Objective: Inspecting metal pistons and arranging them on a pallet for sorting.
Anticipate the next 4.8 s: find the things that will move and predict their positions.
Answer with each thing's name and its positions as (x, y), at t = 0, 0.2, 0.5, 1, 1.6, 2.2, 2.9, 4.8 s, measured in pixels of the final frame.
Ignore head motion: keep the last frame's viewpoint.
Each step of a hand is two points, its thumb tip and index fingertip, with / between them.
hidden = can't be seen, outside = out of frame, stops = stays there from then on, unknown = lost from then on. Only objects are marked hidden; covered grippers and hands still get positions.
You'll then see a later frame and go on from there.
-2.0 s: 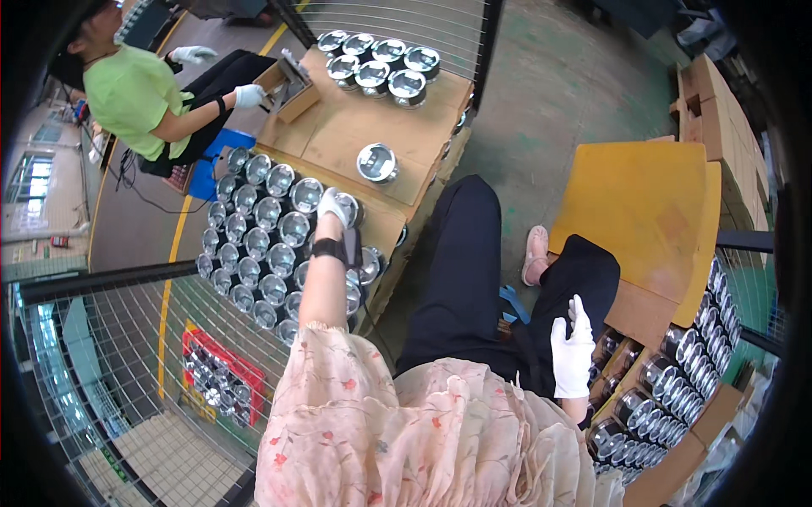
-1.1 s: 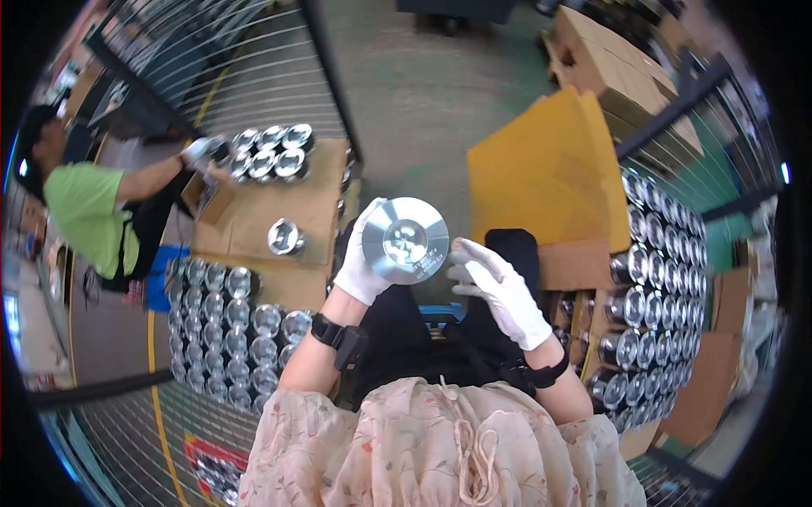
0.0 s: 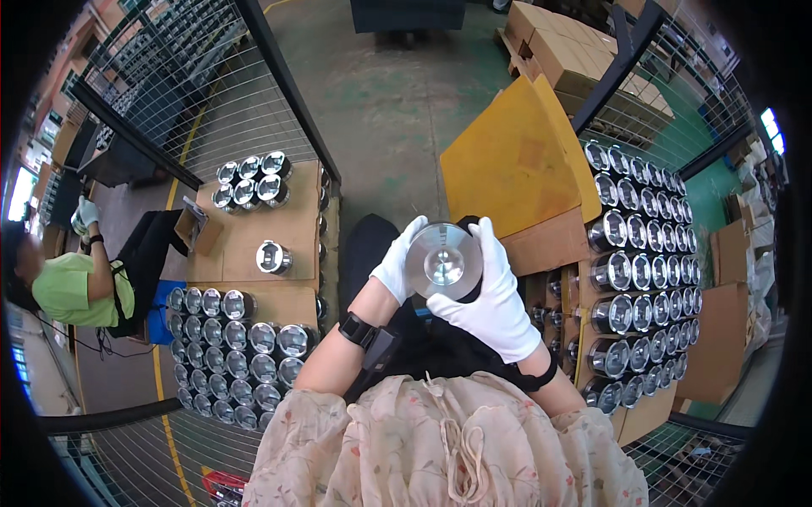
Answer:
metal piston with dark skirt: (444, 261) (449, 249) (483, 255) (468, 225) (467, 231) (460, 243) (349, 154) (614, 2)
left hand: (420, 217)/(445, 227) (414, 193)/(437, 203) (421, 198)/(447, 210) (431, 245)/(416, 213) (420, 206)/(443, 213) (420, 222)/(430, 224) (373, 119)/(394, 126) (616, 25)/(618, 30)
right hand: (439, 298)/(485, 222) (471, 279)/(472, 247) (482, 278)/(456, 249) (477, 255)/(465, 226) (481, 263)/(443, 253) (468, 268)/(439, 263) (461, 218)/(455, 212) (634, 43)/(636, 50)

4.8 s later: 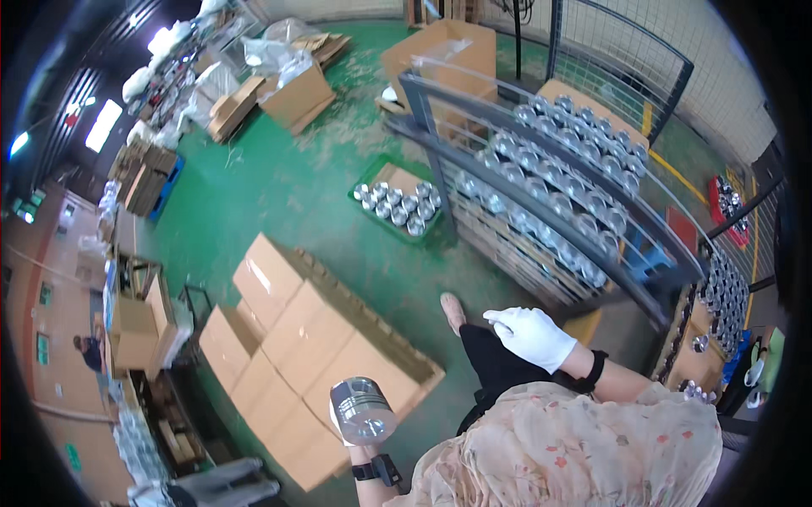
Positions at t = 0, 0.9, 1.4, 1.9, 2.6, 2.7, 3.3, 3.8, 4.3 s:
metal piston with dark skirt: (362, 411) (347, 185) (388, 176) (388, 179) (380, 162) (380, 162) hidden hidden hidden
left hand: (337, 377)/(356, 368) (355, 196)/(356, 196) (392, 189)/(390, 191) (383, 193)/(385, 193) (358, 185)/(359, 186) (374, 184)/(379, 183) (466, 277)/(464, 271) (544, 360)/(538, 353) (583, 386)/(574, 380)
right hand: (498, 327)/(491, 319) (503, 92)/(517, 81) unknown

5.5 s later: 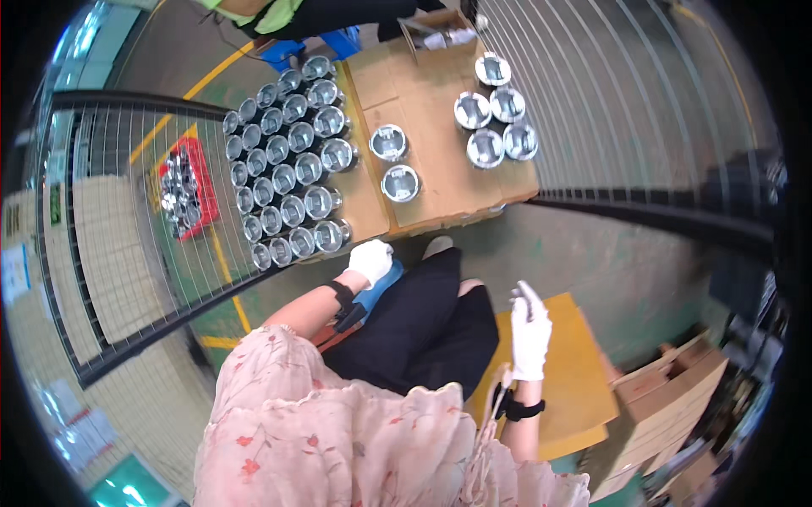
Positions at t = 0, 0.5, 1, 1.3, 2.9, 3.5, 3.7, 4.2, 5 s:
metal piston with dark skirt: (330, 236) (335, 219) (379, 267) (375, 386) (449, 464) (451, 439) (451, 451) (440, 461) (410, 467)
left hand: (385, 254)/(385, 253) (360, 211)/(356, 212) (380, 228)/(400, 244) (404, 332)/(419, 349) (492, 374)/(500, 383) (510, 344)/(512, 360) (512, 372)/(510, 372) (459, 392)/(484, 384) (408, 419)/(451, 409)
right hand: (522, 302)/(525, 286) (486, 361)/(495, 350) (400, 411)/(411, 405) (405, 410)/(415, 400) (447, 415)/(498, 447) (438, 422)/(457, 394) (444, 421)/(463, 383) (456, 411)/(495, 421) (472, 415)/(482, 390)

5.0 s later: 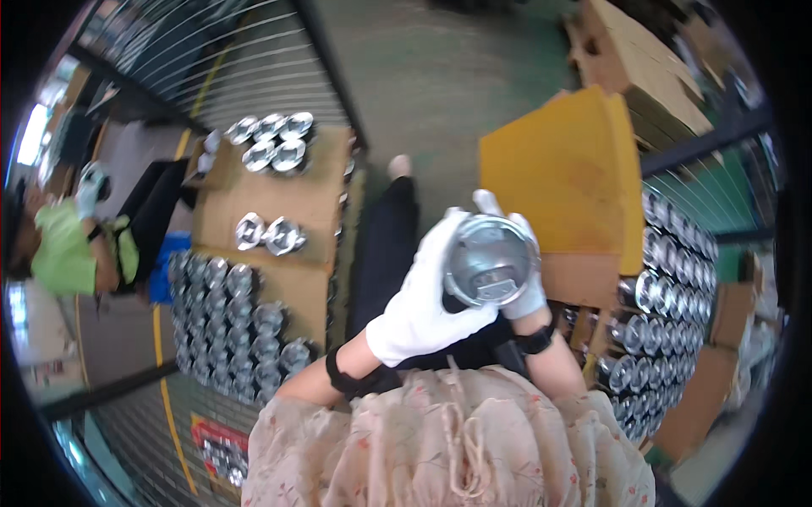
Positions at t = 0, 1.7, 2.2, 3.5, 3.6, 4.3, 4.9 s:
metal piston with dark skirt: (488, 261) (303, 268) stops
metal piston with dark skirt: (297, 356) (279, 327) (361, 262) (459, 227) (458, 225) (493, 208) (453, 218)
left hand: (486, 298)/(463, 216) (286, 298)/(293, 304) (321, 224)/(349, 225) (436, 180)/(468, 200) (439, 184)/(468, 203) (437, 156)/(456, 162) (419, 188)/(448, 178)
right hand: (521, 218)/(487, 199) (477, 266)/(465, 258) (448, 261)/(430, 254) (453, 263)/(495, 182) (459, 260)/(500, 184) (506, 232)/(457, 210) (475, 245)/(508, 184)

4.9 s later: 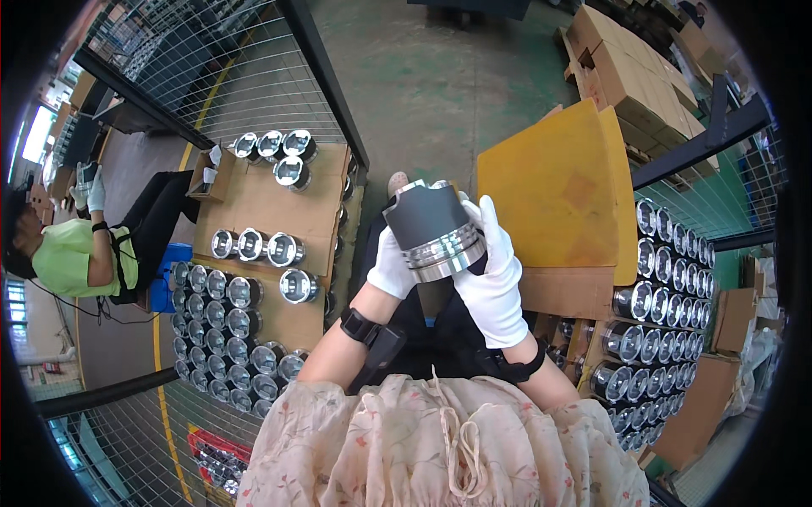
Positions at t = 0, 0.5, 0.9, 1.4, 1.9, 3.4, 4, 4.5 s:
metal piston with dark skirt: (433, 231) (458, 242) (393, 275) (305, 214) stops
metal piston with dark skirt: (291, 172) (291, 172) (291, 172) (291, 172) (291, 172) (433, 214) (453, 249) (463, 225)
left hand: (406, 204)/(434, 194) (456, 288)/(420, 204) (383, 271)/(395, 243) (298, 216)/(297, 213) (295, 188)/(286, 185) (396, 167)/(419, 173) (426, 204)/(450, 216) (416, 156)/(446, 172)
right hand: (459, 257)/(487, 197) (491, 218)/(454, 201) (438, 247)/(420, 232) (464, 263)/(456, 252) (460, 257)/(454, 248) (499, 239)/(440, 235) (445, 285)/(478, 209) (474, 269)/(441, 245)

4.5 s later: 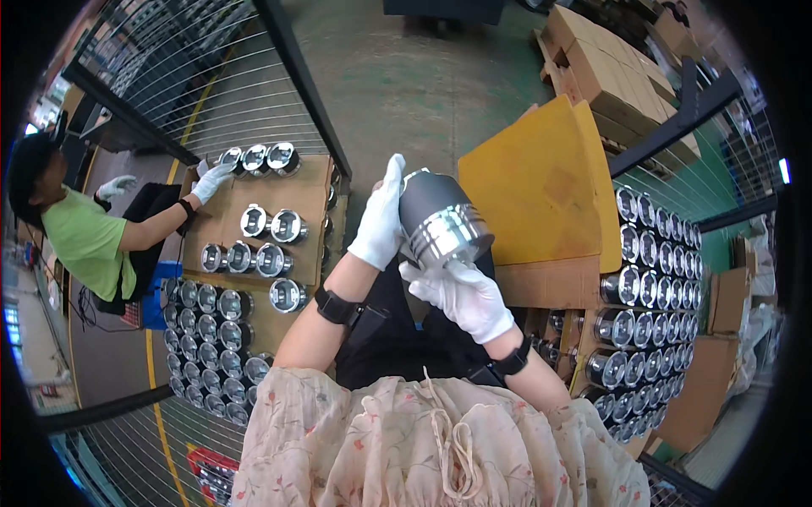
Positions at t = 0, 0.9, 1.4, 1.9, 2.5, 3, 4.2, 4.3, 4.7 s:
metal piston with dark skirt: (443, 222) (411, 237) (439, 261) (319, 197) (300, 197) (294, 192) stops
metal piston with dark skirt: (282, 157) (282, 157) (282, 157) (282, 157) (282, 157) (288, 162) (369, 209) (377, 215) (436, 238)
left hand: (394, 158)/(424, 172) (386, 219)/(418, 202) (430, 264)/(429, 214) (309, 199)/(313, 194) (295, 195)/(288, 195) (296, 176)/(288, 177) (347, 190)/(365, 188) (360, 194)/(376, 189) (398, 186)/(415, 190)
right hand: (457, 263)/(423, 244) (430, 279)/(465, 212) (472, 218)/(437, 208) (438, 250)/(423, 245) (440, 250)/(433, 246) (437, 258)/(430, 247) (410, 268)/(401, 255) (413, 277)/(402, 263) (490, 252)/(435, 255)

